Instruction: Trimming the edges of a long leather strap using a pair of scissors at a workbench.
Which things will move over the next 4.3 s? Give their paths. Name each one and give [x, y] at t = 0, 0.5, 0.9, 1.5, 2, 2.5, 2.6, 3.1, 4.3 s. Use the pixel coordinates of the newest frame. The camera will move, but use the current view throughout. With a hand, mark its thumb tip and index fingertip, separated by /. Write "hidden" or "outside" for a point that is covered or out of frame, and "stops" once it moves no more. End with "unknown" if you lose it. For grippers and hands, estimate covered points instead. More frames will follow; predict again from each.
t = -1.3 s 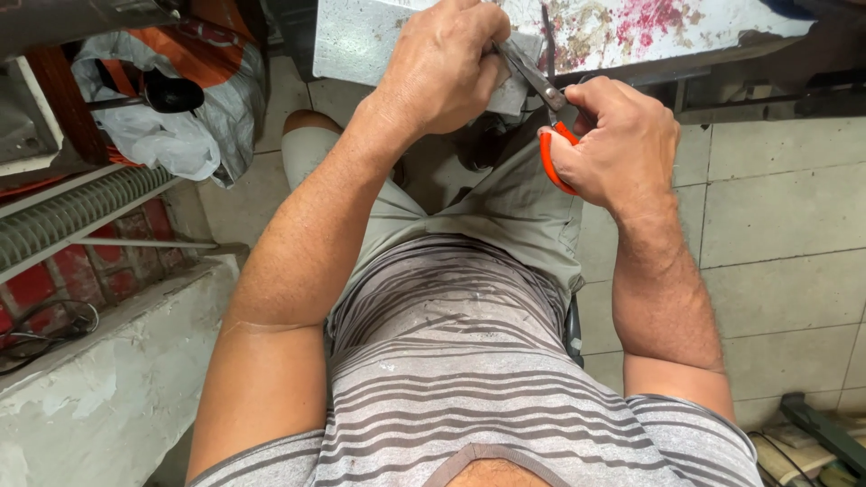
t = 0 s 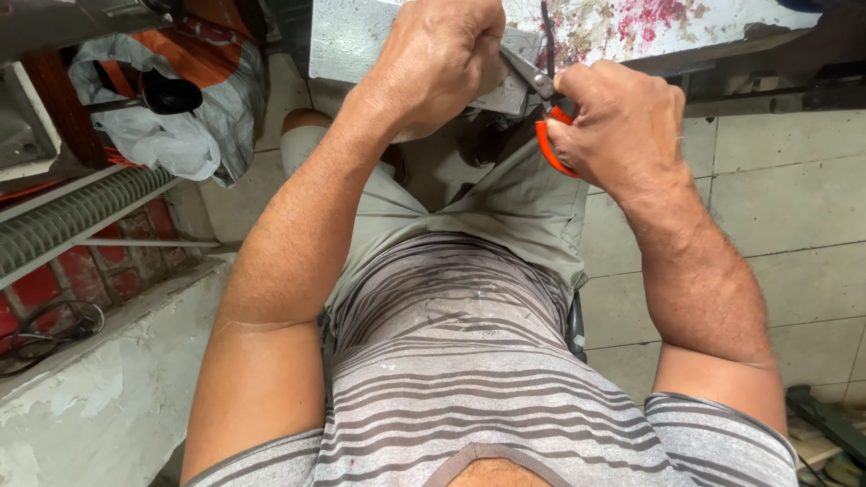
orange-handled scissors: [545, 92] [601, 129] [572, 136] [537, 153] [503, 220] [507, 215] stops
brown leather strap: hidden [481, 52] [473, 59] [477, 166] [459, 176] [459, 178] [462, 179] [465, 181] [473, 196]
left hand: [476, 42]/[480, 50] [435, 89]/[472, 72] [449, 85]/[459, 93] [479, 197]/[482, 142] [460, 171]/[458, 152] [463, 175]/[458, 158] [464, 175]/[460, 160] [466, 177]/[462, 162] [478, 190]/[474, 178]
right hand: [570, 118]/[573, 99] [571, 147]/[607, 122] [535, 166]/[563, 126] [493, 176]/[525, 145] [488, 254]/[494, 215] [494, 253]/[501, 220] [495, 253]/[502, 220] [491, 254]/[506, 227] [490, 252]/[511, 230]

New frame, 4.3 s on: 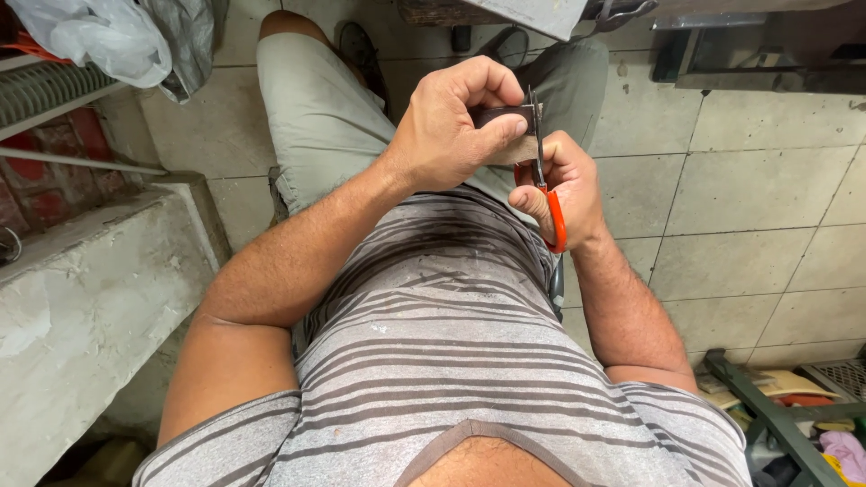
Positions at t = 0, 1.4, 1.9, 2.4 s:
orange-handled scissors: [539, 160] [828, 93] outside outside
brown leather strap: [507, 130] [540, 38] outside outside
left hand: [514, 122]/[513, 107] outside/[418, 22] unknown
right hand: [515, 197]/[534, 177] [686, 69]/[787, 49] outside outside

